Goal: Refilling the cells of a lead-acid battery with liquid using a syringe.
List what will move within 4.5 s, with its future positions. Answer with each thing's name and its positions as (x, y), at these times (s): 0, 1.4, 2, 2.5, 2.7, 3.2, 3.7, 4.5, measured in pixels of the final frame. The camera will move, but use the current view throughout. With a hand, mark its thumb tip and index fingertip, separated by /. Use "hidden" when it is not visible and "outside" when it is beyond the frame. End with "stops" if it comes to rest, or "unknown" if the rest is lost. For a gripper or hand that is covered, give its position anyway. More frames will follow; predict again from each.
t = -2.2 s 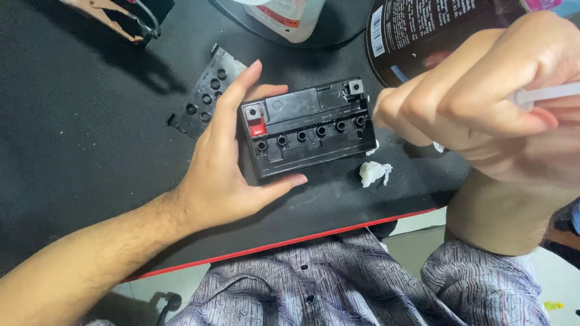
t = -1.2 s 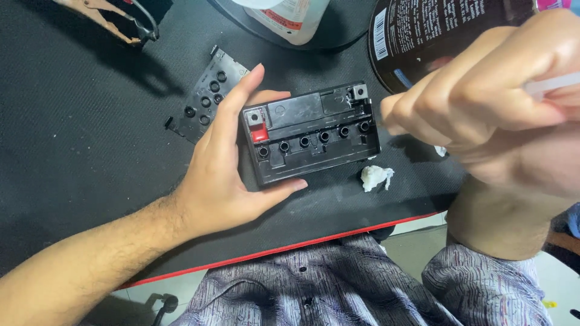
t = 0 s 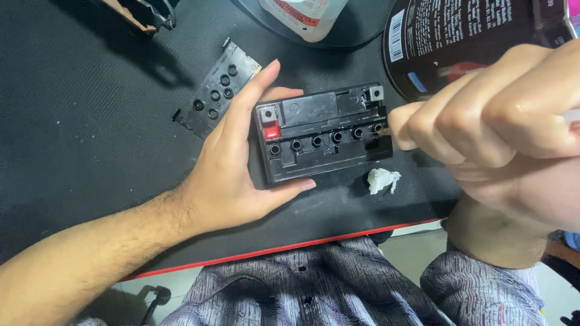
clear plastic syringe: (569, 118) (509, 140) (477, 151) (446, 170) (426, 171) (460, 183) (394, 195) (439, 194)
left hand: (314, 185)/(271, 66) (314, 174)/(273, 67) (316, 174)/(275, 68) (318, 173)/(280, 69) (318, 171)/(282, 70) (314, 171)/(279, 71) (313, 171)/(276, 71) (315, 190)/(270, 70)
right hand: (530, 94)/(573, 101) (478, 118)/(517, 126) (461, 136)/(489, 140) (432, 188)/(459, 172) (411, 199)/(445, 176) (427, 215)/(458, 194) unknown

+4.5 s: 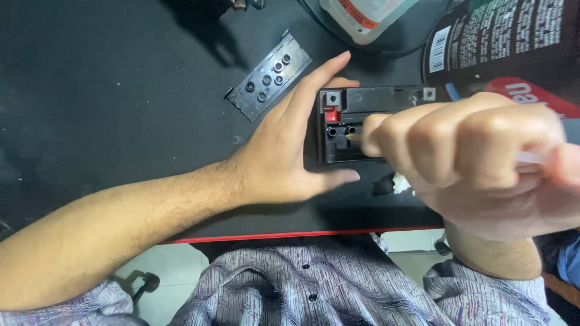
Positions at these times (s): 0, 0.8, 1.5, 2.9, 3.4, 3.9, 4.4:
clear plastic syringe: (526, 158) outside hidden outside outside outside hidden

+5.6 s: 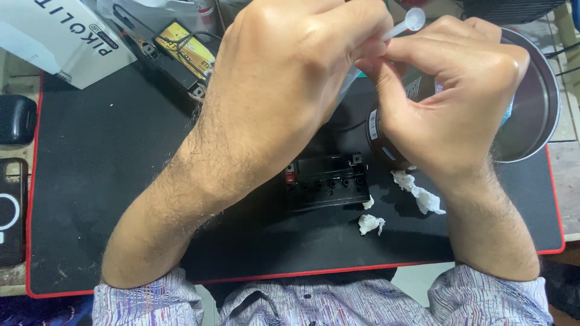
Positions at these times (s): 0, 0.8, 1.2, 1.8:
clear plastic syringe: (388, 35) (399, 18) (403, 19) (386, 46)
left hand: (346, 47)/(359, 48) (335, 21)/(379, 21) (342, 23)/(387, 15) (337, 35)/(380, 32)

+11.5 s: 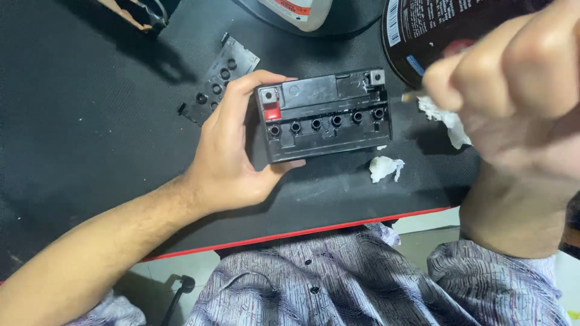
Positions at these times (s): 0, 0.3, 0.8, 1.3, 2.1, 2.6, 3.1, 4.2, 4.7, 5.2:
clear plastic syringe: (417, 93) (505, 57) (574, 129) hidden hidden hidden hidden hidden hidden hidden
left hand: (306, 156)/(278, 82) (307, 152)/(278, 78) (302, 151)/(269, 69) (275, 69)/(271, 3) unknown
right hand: (561, 89)/(573, 98) outside (566, 180)/outside unknown

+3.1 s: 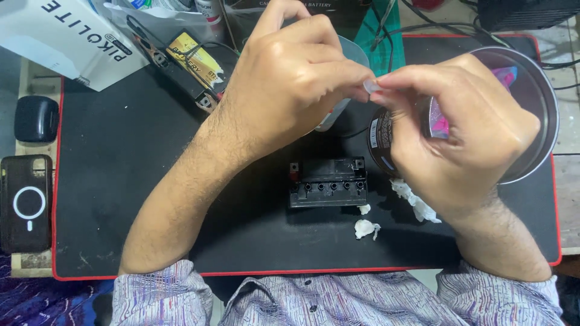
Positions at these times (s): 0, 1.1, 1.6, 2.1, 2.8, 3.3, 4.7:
clear plastic syringe: (370, 86) (367, 80) (364, 82) (369, 77) (373, 74) (369, 71) (372, 69)
left hand: (364, 62)/(365, 85) (356, 56)/(353, 79) (347, 61)/(346, 84) (360, 67)/(354, 72) (323, 65)/(355, 62) (324, 60)/(350, 54) (321, 59)/(341, 63)
right hand: (386, 66)/(386, 82) (381, 70)/(395, 84) (385, 73)/(396, 92) (392, 66)/(412, 74) (421, 58)/(441, 71) (410, 62)/(441, 63) (410, 56)/(459, 56)

